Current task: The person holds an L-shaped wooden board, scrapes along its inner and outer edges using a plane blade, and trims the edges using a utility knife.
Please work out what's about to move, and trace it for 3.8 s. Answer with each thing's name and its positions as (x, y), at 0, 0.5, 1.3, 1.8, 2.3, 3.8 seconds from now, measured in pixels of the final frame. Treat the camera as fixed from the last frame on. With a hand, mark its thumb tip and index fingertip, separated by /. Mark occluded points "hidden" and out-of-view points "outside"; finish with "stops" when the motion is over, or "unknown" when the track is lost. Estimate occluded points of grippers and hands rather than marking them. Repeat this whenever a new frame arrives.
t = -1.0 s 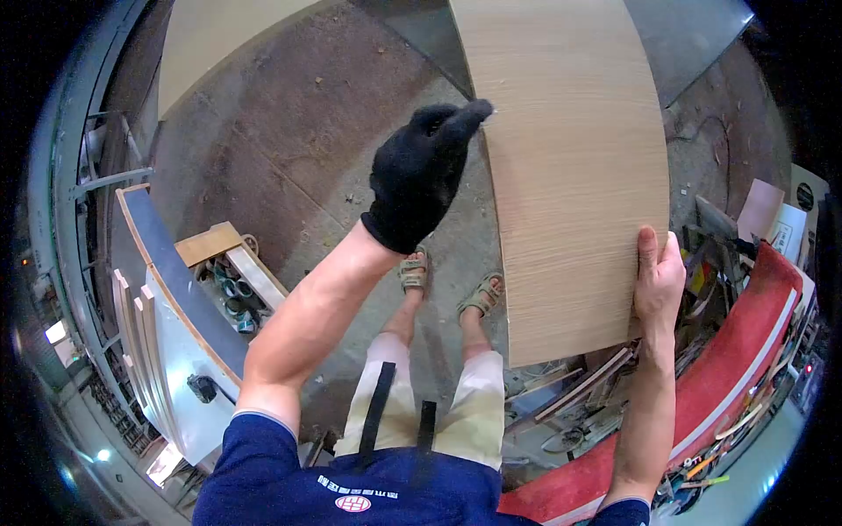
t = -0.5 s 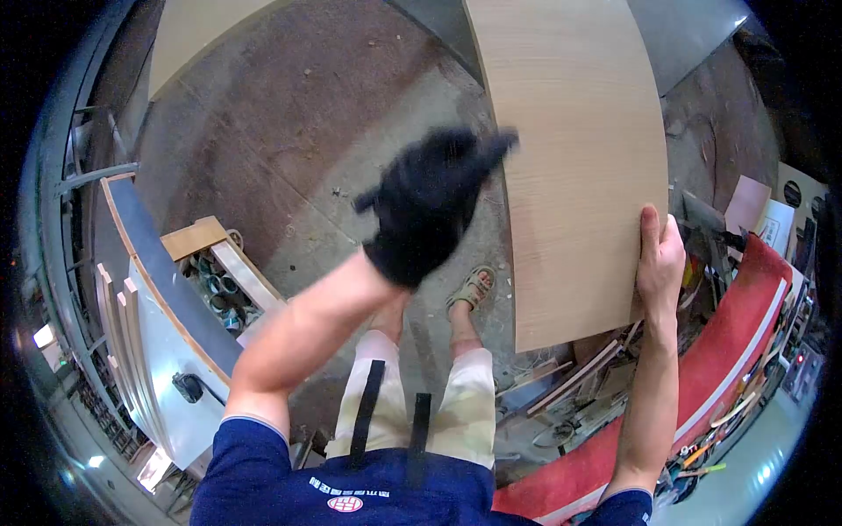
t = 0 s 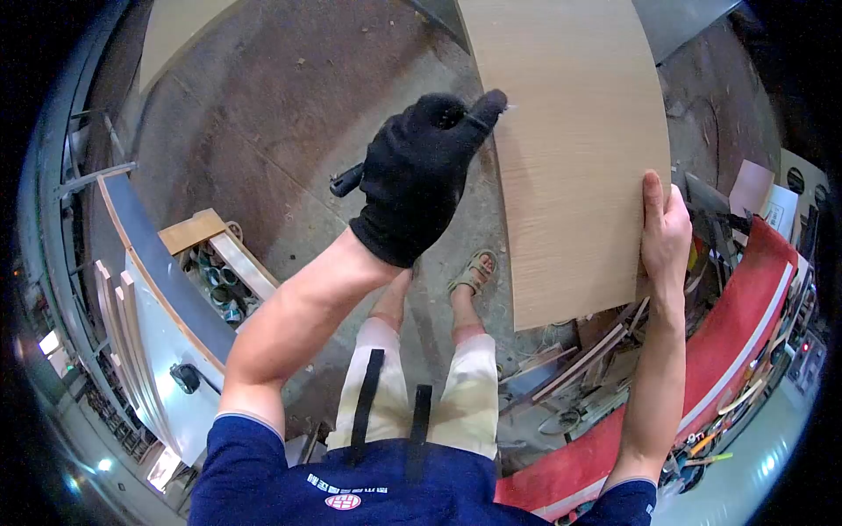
L-shaped wooden board: (566, 66) (570, 85) (573, 86) (566, 78) (547, 9) outside
dark utility knife: (362, 174) (390, 246) (471, 288) (467, 308) hidden (109, 185)
left hand: (473, 169)/(509, 132) (490, 273)/(523, 244) (501, 301)/(510, 295) (496, 322)/(485, 320) (461, 372)/(458, 364) (114, 118)/(118, 146)
right hand: (652, 173)/(645, 188) (653, 173)/(646, 191) (651, 175)/(645, 188) (650, 174)/(645, 189) (654, 178)/(649, 194) (625, 336)/(609, 294)

